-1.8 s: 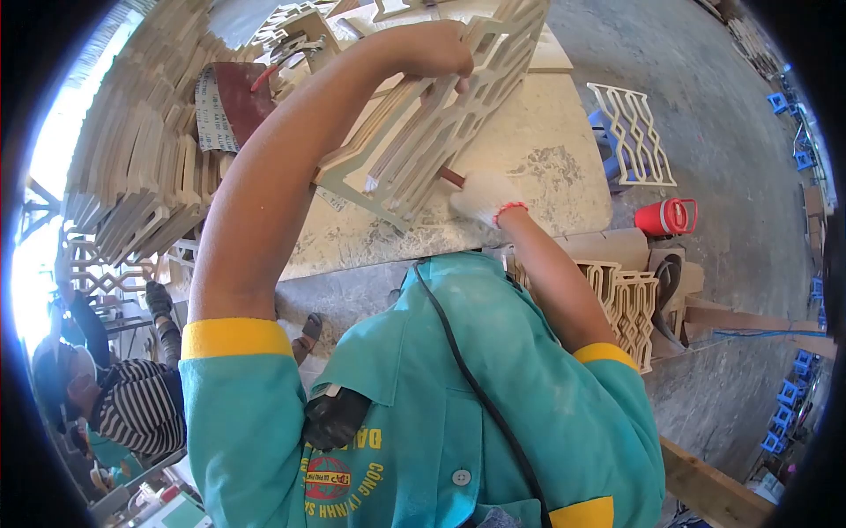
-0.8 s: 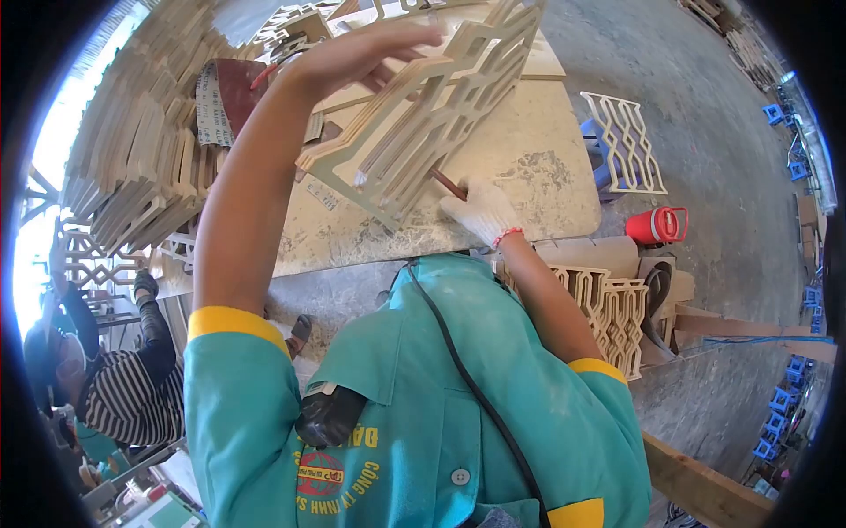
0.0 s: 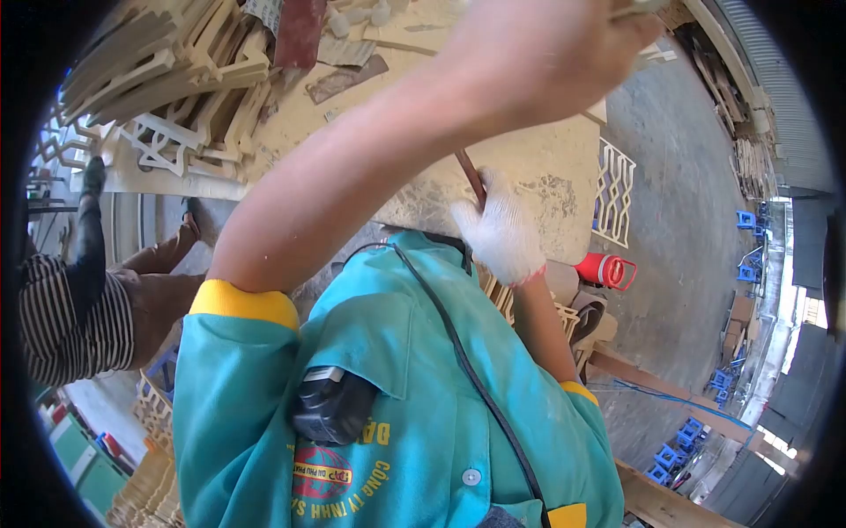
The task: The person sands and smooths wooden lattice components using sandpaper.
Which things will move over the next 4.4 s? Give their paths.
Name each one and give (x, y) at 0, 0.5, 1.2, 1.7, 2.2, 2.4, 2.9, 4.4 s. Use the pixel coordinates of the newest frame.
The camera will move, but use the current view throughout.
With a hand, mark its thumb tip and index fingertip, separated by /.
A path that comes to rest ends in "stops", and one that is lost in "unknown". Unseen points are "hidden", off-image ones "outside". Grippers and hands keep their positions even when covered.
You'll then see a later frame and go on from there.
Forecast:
wooden lattice panel: (628, 33) (679, 21) (479, 60) (456, 93) (475, 102) (477, 98) (489, 106) (491, 110)
maroon sandpaper stick: (472, 178) (483, 155) (474, 175) (528, 178) (519, 166) (520, 163) (520, 161) (512, 159)
left hand: (637, 26)/(607, 12) (665, 16)/(636, 2) outside/(426, 8) (296, 29)/(314, 30) (328, 23)/(338, 25) (348, 17)/(348, 10) (517, 88)/(459, 58) (497, 76)/(483, 49)
right hand: (462, 202)/(476, 183) (492, 176)/(504, 173) (465, 213)/(478, 215) (515, 196)/(513, 211) (513, 179)/(520, 161) (511, 180)/(514, 165) (509, 180)/(511, 172) (495, 183)/(505, 187)

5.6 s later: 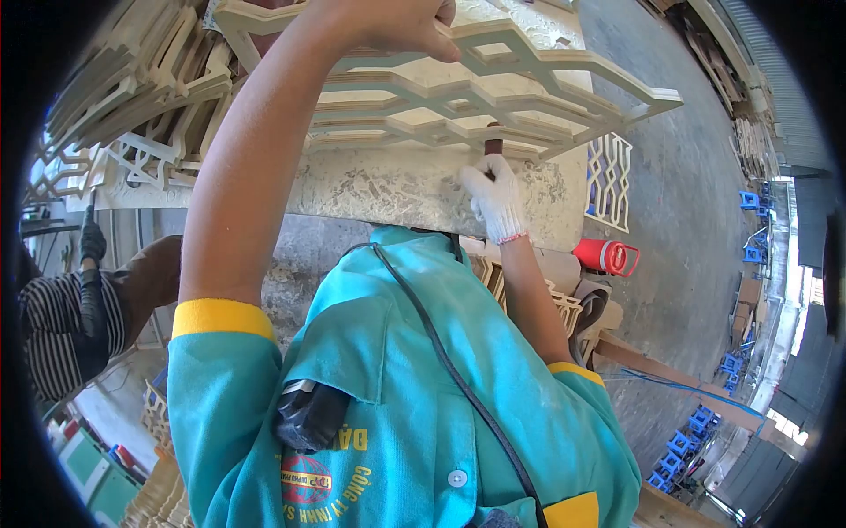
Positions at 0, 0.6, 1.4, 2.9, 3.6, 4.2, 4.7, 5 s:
wooden lattice panel: (443, 95) (457, 109) (503, 117) (503, 117) (475, 91) (459, 75) (451, 75) (450, 79)
maroon sandpaper stick: (493, 148) (495, 162) (518, 178) (535, 165) (520, 151) (507, 141) (494, 140) (490, 141)
left hand: (439, 55)/(421, 30) (444, 80)/(420, 48) (516, 111)/(505, 92) (506, 94)/(487, 68) (467, 63)/(441, 32) (458, 49)/(431, 17) (457, 47)/(438, 18) (457, 47)/(440, 19)
right hand: (463, 174)/(474, 178) (475, 185)/(482, 189) (507, 194)/(511, 198) (511, 172)/(521, 182) (506, 169)/(509, 174) (479, 163)/(492, 171) (477, 174)/(510, 149) (488, 159)/(491, 145)

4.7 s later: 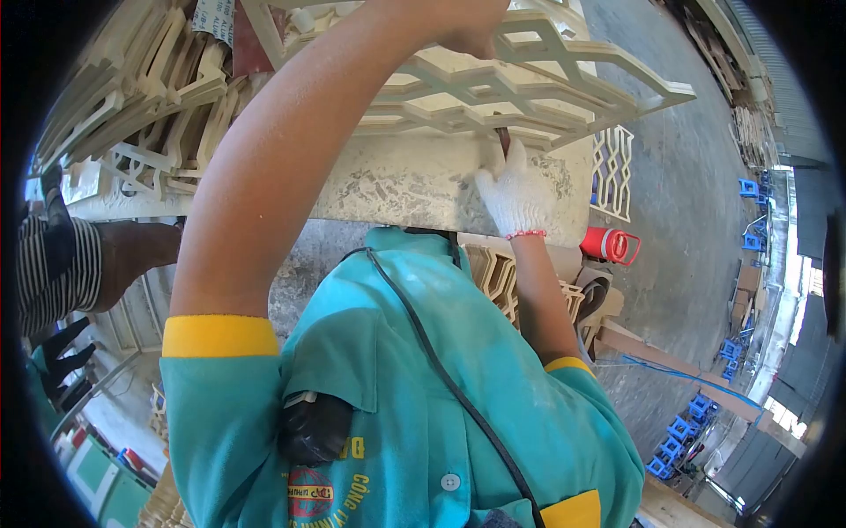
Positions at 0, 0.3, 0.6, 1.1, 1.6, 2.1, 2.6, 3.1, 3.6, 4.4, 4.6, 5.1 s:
wooden lattice panel: (465, 79) (463, 83) (459, 84) (462, 95) (463, 95) (456, 96) (452, 92) (453, 90) (455, 92) (452, 94) stops
maroon sandpaper stick: (504, 140) (500, 141) (496, 160) (520, 145) (506, 142) (508, 154) (507, 157) (503, 158) (506, 151) (505, 157) (506, 163) (503, 164)
left hand: (473, 49)/(452, 16) (473, 50)/(454, 18) (471, 49)/(457, 20) (468, 51)/(456, 31) (468, 50)/(458, 31) stops
right hand: (487, 176)/(519, 148) (498, 160)/(500, 144) (502, 162)/(499, 143) (508, 158)/(513, 156) (491, 164)/(495, 166) (490, 170)/(513, 145) (505, 161)/(498, 163) (512, 160)/(498, 158) (503, 159)/(503, 146) (486, 173)/(496, 186) (485, 182)/(496, 191) (473, 187)/(478, 190)

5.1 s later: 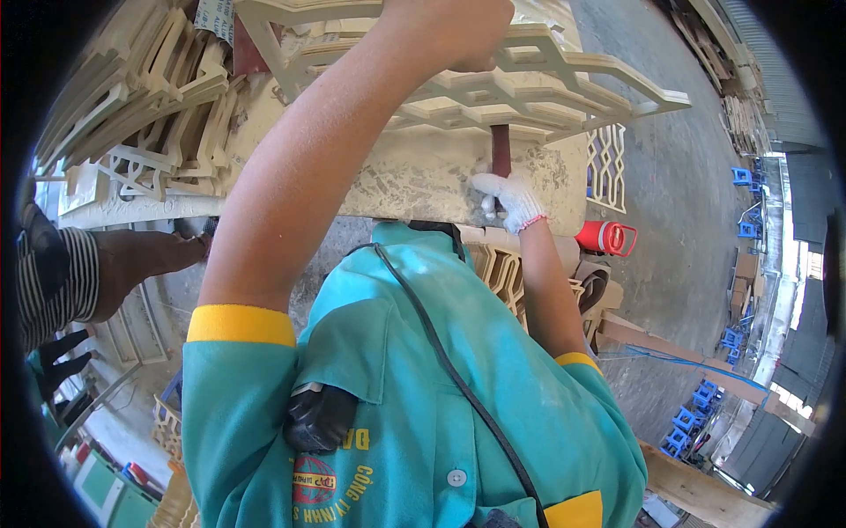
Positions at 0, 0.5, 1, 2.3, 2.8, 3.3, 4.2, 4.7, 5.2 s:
wooden lattice panel: (460, 83) (460, 85) (459, 82) (518, 81) (518, 81) (518, 81) (518, 81) (485, 86) (480, 84)
maroon sandpaper stick: (501, 154) (497, 157) (496, 155) outside outside outside outside (651, 99) (522, 157)
left hand: (465, 41)/(459, 29) (464, 43)/(458, 30) (464, 46)/(457, 29) (534, 6)/outside (533, 15)/outside (536, 20)/outside outside (542, 15)/outside (541, 44)/(500, 26)
right hand: (473, 178)/(477, 182) (471, 180)/(472, 177) (474, 181)/(478, 180) outside outside outside outside (605, 117)/(618, 82) (513, 187)/(511, 179)

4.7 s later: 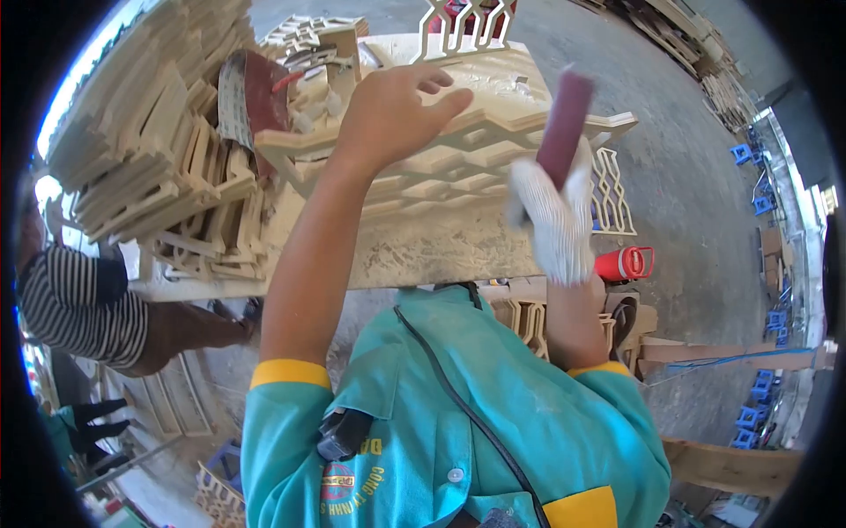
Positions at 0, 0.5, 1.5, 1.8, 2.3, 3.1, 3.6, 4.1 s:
maroon sandpaper stick: (564, 129) (505, 210) (498, 199) (493, 194) (499, 193) (491, 196) (490, 201) (488, 206)
left hand: (467, 96)/(441, 81) (479, 117)/(450, 109) (461, 129)/(429, 117) (461, 129)/(429, 117) (465, 132)/(431, 119) (461, 131)/(431, 118) (463, 135)/(429, 119) (461, 138)/(428, 122)
right hand: (525, 162)/(542, 125) (502, 238)/(500, 231) (487, 224)/(503, 229) (486, 214)/(505, 204) (488, 218)/(501, 217) (485, 221)/(497, 222) (479, 218)/(479, 223) (466, 228)/(470, 228)

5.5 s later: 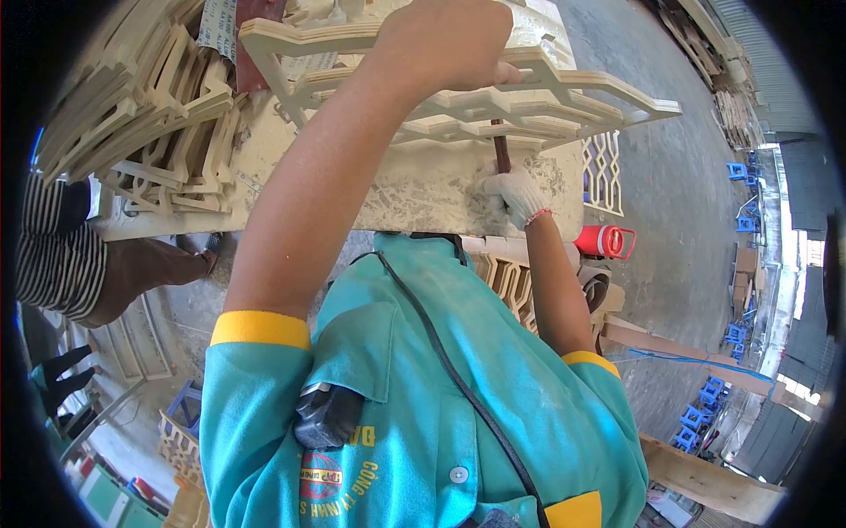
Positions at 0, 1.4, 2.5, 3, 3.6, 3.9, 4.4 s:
wooden lattice panel: hidden (458, 91) (447, 93) (451, 84) (488, 77) (521, 81) (543, 99)
maroon sandpaper stick: (502, 153) (502, 145) (502, 150) (507, 154) (543, 160) (571, 167) (737, 155)
right hand: (482, 186)/(491, 178) (493, 170)/(510, 169) (489, 160)/(494, 174) (489, 166)/(503, 188) (520, 165)/(523, 180) (549, 171)/(547, 182) (703, 138)/(697, 137)

